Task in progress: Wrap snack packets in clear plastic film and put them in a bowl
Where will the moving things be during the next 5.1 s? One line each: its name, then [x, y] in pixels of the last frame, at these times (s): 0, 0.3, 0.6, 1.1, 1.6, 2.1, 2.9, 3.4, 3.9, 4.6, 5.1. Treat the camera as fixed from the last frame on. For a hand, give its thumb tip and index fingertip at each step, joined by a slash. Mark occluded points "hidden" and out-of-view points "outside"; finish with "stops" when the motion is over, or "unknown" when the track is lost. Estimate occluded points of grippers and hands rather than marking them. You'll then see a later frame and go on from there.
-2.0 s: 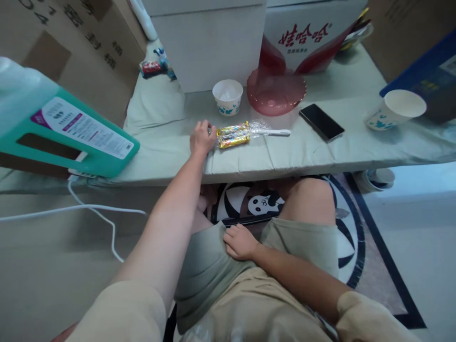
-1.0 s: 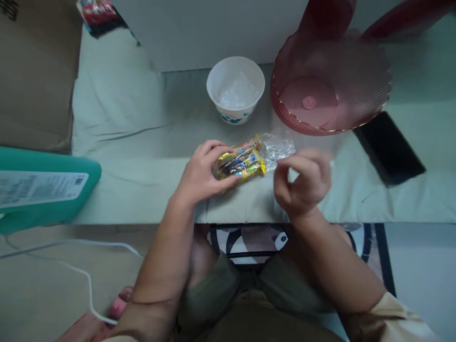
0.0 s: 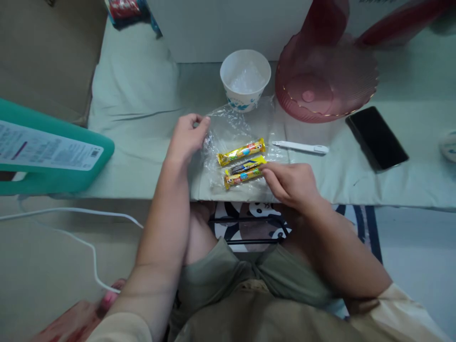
bunch of yellow snack bars: [242, 162] [238, 167] [239, 164] [265, 149] [326, 56] [323, 88] stops
clear plastic film: [239, 147] [235, 144] [236, 146] [236, 134] [255, 151] [245, 148] [248, 158] [238, 164] [256, 151] [250, 151] [248, 147]
left hand: [212, 116]/[207, 129] [221, 161]/[212, 169] [213, 155]/[207, 157] [202, 131]/[199, 141] [216, 144]/[216, 142] [210, 142]/[211, 140] [225, 189]/[229, 172] [211, 173]/[218, 175] [214, 176]/[222, 162] [211, 120]/[201, 125] unknown
right hand: [262, 172]/[258, 174] [253, 178]/[236, 154] [247, 174]/[237, 145] [256, 162]/[256, 143] [306, 90]/[334, 68] [274, 160]/[263, 153] [274, 174]/[270, 156] [265, 216]/[255, 186] [309, 157]/[299, 167] [293, 149]/[298, 146] [292, 153]/[298, 147]

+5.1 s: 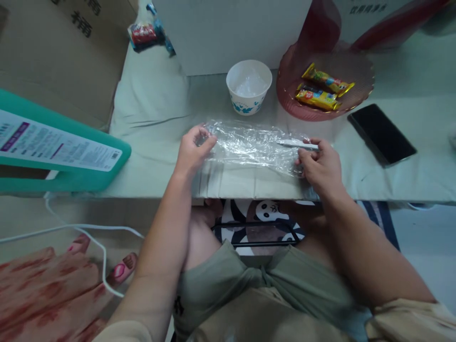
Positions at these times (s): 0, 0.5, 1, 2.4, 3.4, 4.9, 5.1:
clear plastic film: [253, 147] [249, 147] [253, 152] [259, 134] [257, 144] [261, 143] [265, 147]
right hand: [296, 149]/[302, 144] [298, 149]/[303, 138] [291, 171]/[292, 145] [271, 146]/[264, 141] [270, 144]/[276, 141] [272, 147]/[280, 139] [262, 157]/[269, 152]

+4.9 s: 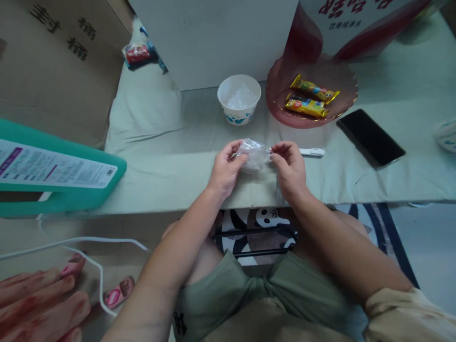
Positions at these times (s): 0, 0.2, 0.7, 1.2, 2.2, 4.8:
clear plastic film: [254, 154] [259, 157] [243, 91] hidden hidden hidden
red and white snack bundle: [138, 54] [138, 54] [138, 54] [138, 54] [131, 86] [122, 122]
left hand: [252, 154]/[246, 144] [255, 160]/[249, 147] [206, 126]/[207, 129] [176, 123]/[180, 129] [171, 153]/[169, 160] [146, 147]/[147, 151]
right hand: [265, 157]/[273, 148] [256, 167]/[263, 161] [247, 94]/[238, 84] [213, 97]/[222, 103] [118, 78]/[141, 76] [118, 77]/[123, 74]

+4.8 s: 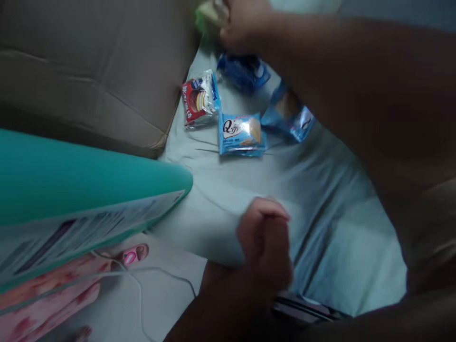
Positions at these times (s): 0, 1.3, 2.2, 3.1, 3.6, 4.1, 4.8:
bunch of blue snack packets: [289, 114] outside [434, 237] [380, 217] [440, 268] [418, 263] [412, 257]
clear plastic film: hidden outside [410, 222] [366, 204] [381, 237] [384, 246] [399, 245]
white craft knife: outside outside [425, 234] outside outside stops
green-edged cracker packet: [210, 21] [270, 109] stops
left hand: [279, 209]/[288, 227] outside [420, 255]/[411, 200] [355, 213]/[352, 208] [366, 224]/[354, 233] [363, 244]/[362, 257] [336, 221]/[345, 211]
right hand: [218, 24]/[220, 16] outside outside/[428, 248] [451, 262]/[440, 247] [416, 278]/[436, 231] [431, 269]/[445, 240] outside

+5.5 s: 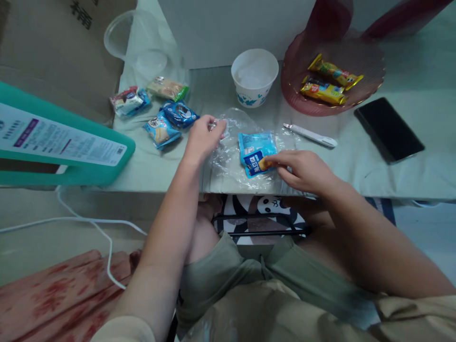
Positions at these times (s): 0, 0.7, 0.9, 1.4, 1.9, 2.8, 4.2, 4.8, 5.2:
bunch of blue snack packets: [257, 153] [263, 158] [309, 116] [316, 93] stops
clear plastic film: [244, 152] [245, 147] [252, 149] [252, 150] [243, 150] [261, 158] [259, 161] [244, 132] [243, 139]
left hand: [225, 124]/[220, 129] [232, 124]/[230, 127] [232, 124]/[228, 126] [229, 122]/[230, 125] [225, 146]/[222, 136] [218, 161]/[215, 165] [219, 163]/[226, 175] [189, 128]/[192, 146] [189, 128]/[192, 146]
right hand: [276, 169]/[262, 165] [269, 164]/[264, 151] [298, 127]/[319, 103] [290, 150]/[286, 119] [273, 182]/[263, 175] unknown

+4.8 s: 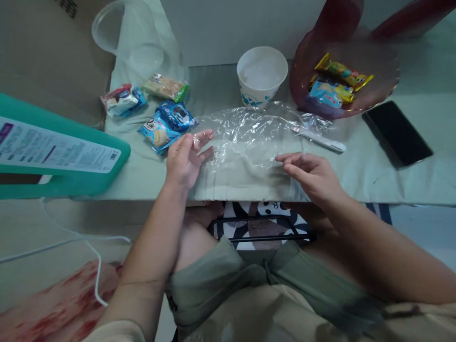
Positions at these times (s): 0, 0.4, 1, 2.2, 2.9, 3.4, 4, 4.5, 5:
clear plastic film: [253, 136] [251, 143] [252, 160] [259, 179] [280, 129] [280, 146] [267, 168] [253, 160] [247, 173]
left hand: [194, 131]/[196, 151] [194, 132]/[196, 151] [214, 153]/[211, 156] [234, 153]/[229, 133] [247, 122]/[263, 138] [267, 146]/[261, 145] [242, 146]/[247, 150] [240, 130]/[243, 136] [234, 120]/[235, 133]
right hand: [285, 161]/[287, 159] [302, 147]/[303, 149] [295, 159]/[304, 140] [287, 171]/[291, 130] [275, 153]/[270, 153] [289, 162]/[286, 143] [299, 141]/[288, 132] [287, 153]/[287, 128] [283, 173]/[275, 140]

